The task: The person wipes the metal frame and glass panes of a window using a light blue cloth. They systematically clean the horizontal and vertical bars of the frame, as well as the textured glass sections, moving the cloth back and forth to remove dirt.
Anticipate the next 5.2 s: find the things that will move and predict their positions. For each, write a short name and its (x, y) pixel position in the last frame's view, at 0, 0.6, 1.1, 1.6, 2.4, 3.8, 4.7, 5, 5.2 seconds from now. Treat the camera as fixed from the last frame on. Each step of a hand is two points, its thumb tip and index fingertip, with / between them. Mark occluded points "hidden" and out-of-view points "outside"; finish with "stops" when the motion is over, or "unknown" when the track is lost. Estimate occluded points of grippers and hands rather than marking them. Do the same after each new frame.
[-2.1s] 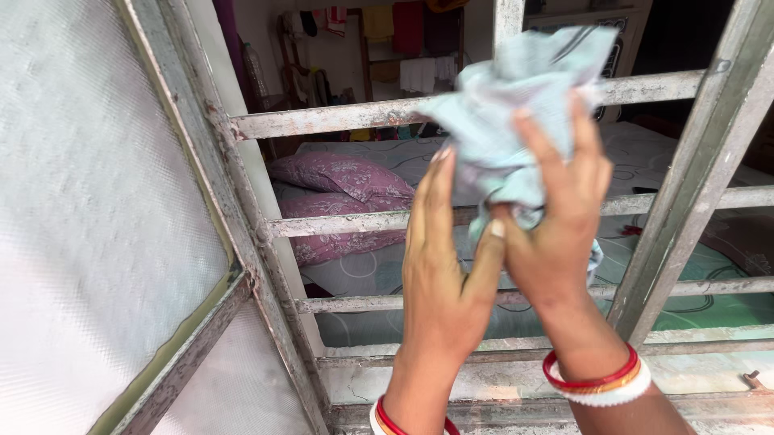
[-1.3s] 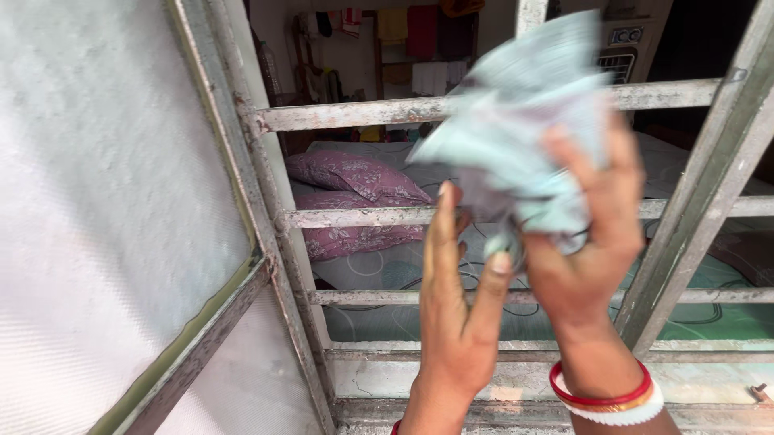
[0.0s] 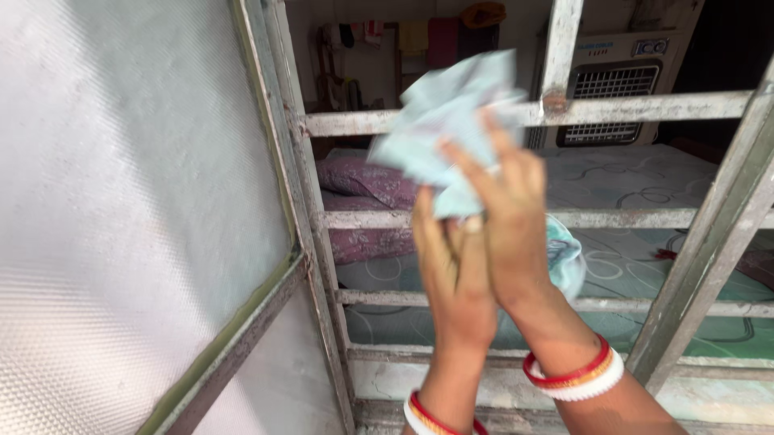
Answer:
light blue cloth: (460, 133) (408, 155) (364, 161) (395, 161) (384, 170) (374, 154) (395, 127) (416, 159) (408, 194)
left hand: (469, 218)/(433, 177) (435, 230)/(402, 199) (383, 231)/(352, 205) (343, 225)/(331, 192) (366, 260)/(340, 230) (350, 212)/(324, 128) (369, 207)/(302, 136) (378, 224)/(308, 172) (398, 273)/(342, 210)
right hand: (451, 204)/(444, 143) (421, 226)/(388, 164) (372, 222)/(330, 179) (333, 211)/(300, 183) (370, 229)/(322, 199) (376, 221)/(344, 198) (379, 203)/(341, 188) (371, 223)/(342, 218) (427, 258)/(378, 254)

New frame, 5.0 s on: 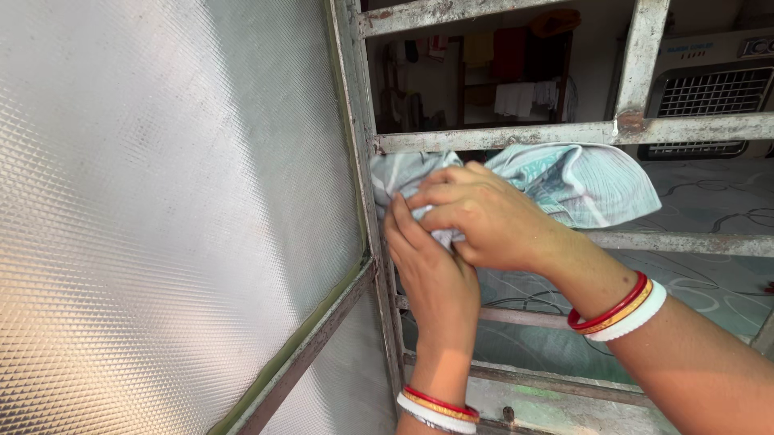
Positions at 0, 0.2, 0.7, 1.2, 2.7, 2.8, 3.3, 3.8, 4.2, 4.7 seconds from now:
light blue cloth: (496, 179) (487, 212) (514, 269) (509, 288) (675, 297) (683, 292) (734, 283) (724, 292) (651, 288) (672, 273)
left hand: (454, 238)/(396, 188) (471, 286)/(424, 223) (480, 314)/(471, 248) (497, 320)/(498, 259) (681, 322)/(650, 282) (687, 320)/(655, 282) (735, 308)/(710, 266) (725, 324)/(705, 278) (661, 304)/(631, 272) (675, 298)/(644, 262)
right hand: (448, 237)/(422, 230) (502, 274)/(456, 266) (523, 328)/(488, 294) (531, 337)/(528, 293) (709, 363)/(727, 302) (717, 362)/(741, 310) (740, 344)/outside (727, 343)/(769, 310) (679, 337)/(706, 297) (685, 322)/(710, 284)

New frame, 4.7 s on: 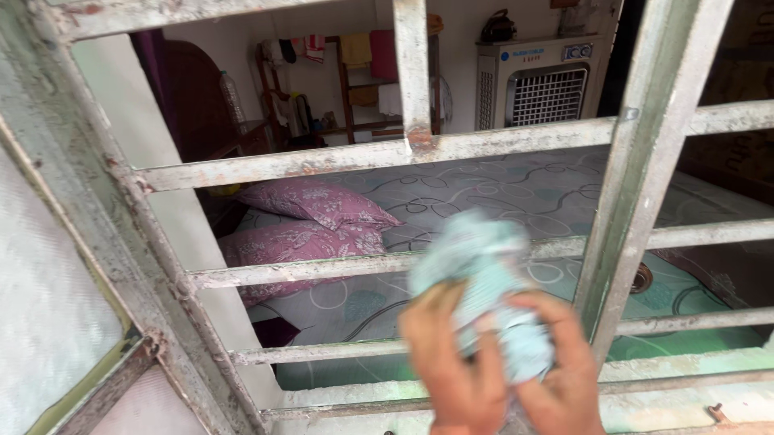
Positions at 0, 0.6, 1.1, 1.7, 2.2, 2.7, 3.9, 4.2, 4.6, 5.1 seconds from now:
light blue cloth: (486, 290) (593, 271) (602, 281) (579, 340) (596, 314) (622, 291) (631, 248) (630, 303) (611, 274) (613, 246)
left hand: (488, 319)/(461, 282) (602, 302)/(578, 245) (610, 312)/(594, 251) (589, 341)/(580, 301) (604, 342)/(598, 281) (634, 323)/(616, 257) (641, 271)/(618, 210) (641, 318)/(609, 258) (626, 299)/(599, 243) (626, 272)/(604, 206)
right hand: (502, 340)/(518, 297) (580, 334)/(625, 284) (569, 351)/(630, 298) (561, 395)/(598, 330) (567, 387)/(612, 325) (609, 369)/(630, 304) (633, 322)/(644, 252) (647, 374)/(648, 299) (617, 340)/(622, 273) (617, 295)/(633, 243)

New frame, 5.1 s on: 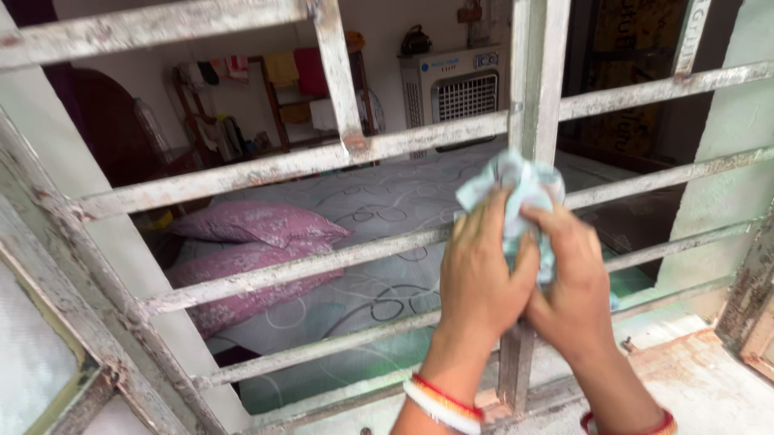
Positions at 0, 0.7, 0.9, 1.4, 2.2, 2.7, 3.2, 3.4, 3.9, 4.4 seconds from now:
light blue cloth: (518, 215) (554, 266) (567, 276) (550, 278) (511, 265) (480, 269) (465, 267) (461, 269) (423, 282) (417, 284)
left hand: (528, 234)/(507, 185) (563, 273)/(526, 227) (568, 273)/(529, 237) (554, 282)/(517, 243) (523, 317)/(471, 255) (500, 335)/(430, 271) (483, 342)/(421, 275) (488, 343)/(426, 281) (452, 288)/(392, 242) (423, 291)/(391, 242)
right hand: (528, 255)/(531, 211) (570, 320)/(556, 253) (585, 326)/(571, 256) (567, 327)/(550, 265) (504, 310)/(528, 266) (479, 313)/(497, 266) (465, 314)/(488, 263) (463, 302)/(475, 256) (458, 342)/(449, 256) (473, 274)/(464, 218)

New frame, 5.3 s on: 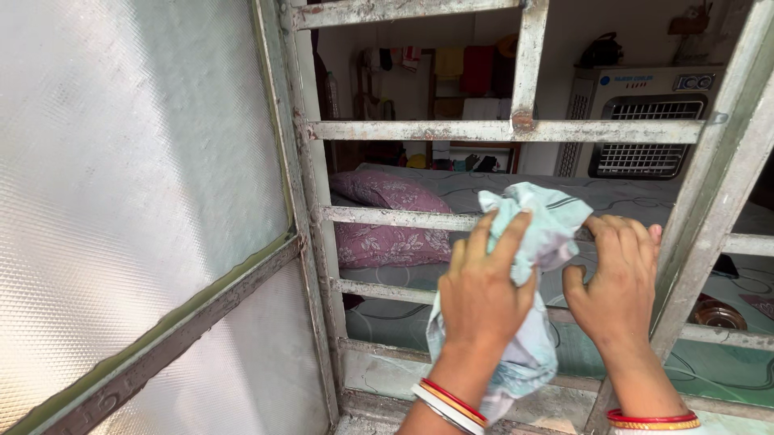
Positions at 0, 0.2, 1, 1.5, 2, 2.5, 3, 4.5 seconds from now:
light blue cloth: (530, 260) (449, 250) (445, 240) (401, 240) (373, 245) (378, 230) (365, 232) (400, 196)
left hand: (531, 270)/(524, 213) (446, 247)/(422, 202) (452, 251)/(426, 204) (409, 240)/(374, 199) (376, 240)/(343, 207) (340, 263)/(349, 226) (330, 278)/(355, 245) (334, 286)/(327, 259)
right hand: (576, 266)/(586, 220) (577, 268)/(582, 219) (575, 264)/(584, 222) (570, 261)/(582, 221) (565, 256)/(578, 212) (361, 274)/(375, 208) (337, 270)/(328, 206) (357, 215)/(331, 206)

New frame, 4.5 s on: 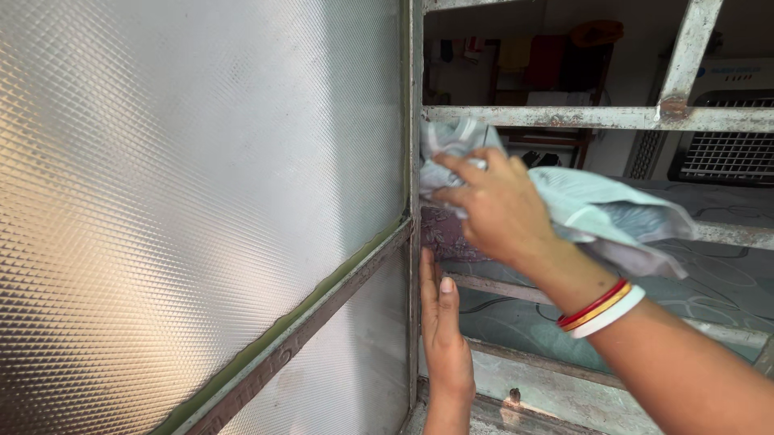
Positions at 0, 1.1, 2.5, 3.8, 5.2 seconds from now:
light blue cloth: (520, 193) (516, 229) (483, 270) (533, 308) (632, 362)
left hand: (444, 283)/(428, 254) (471, 309)/(442, 272) (447, 307)/(422, 280) (442, 339)/(440, 321) (595, 361)/(583, 331)
right hand: (468, 211)/(441, 199) (491, 248)/(464, 217) (442, 299)/(421, 271) (512, 326)/(466, 309) (671, 412)/(657, 350)

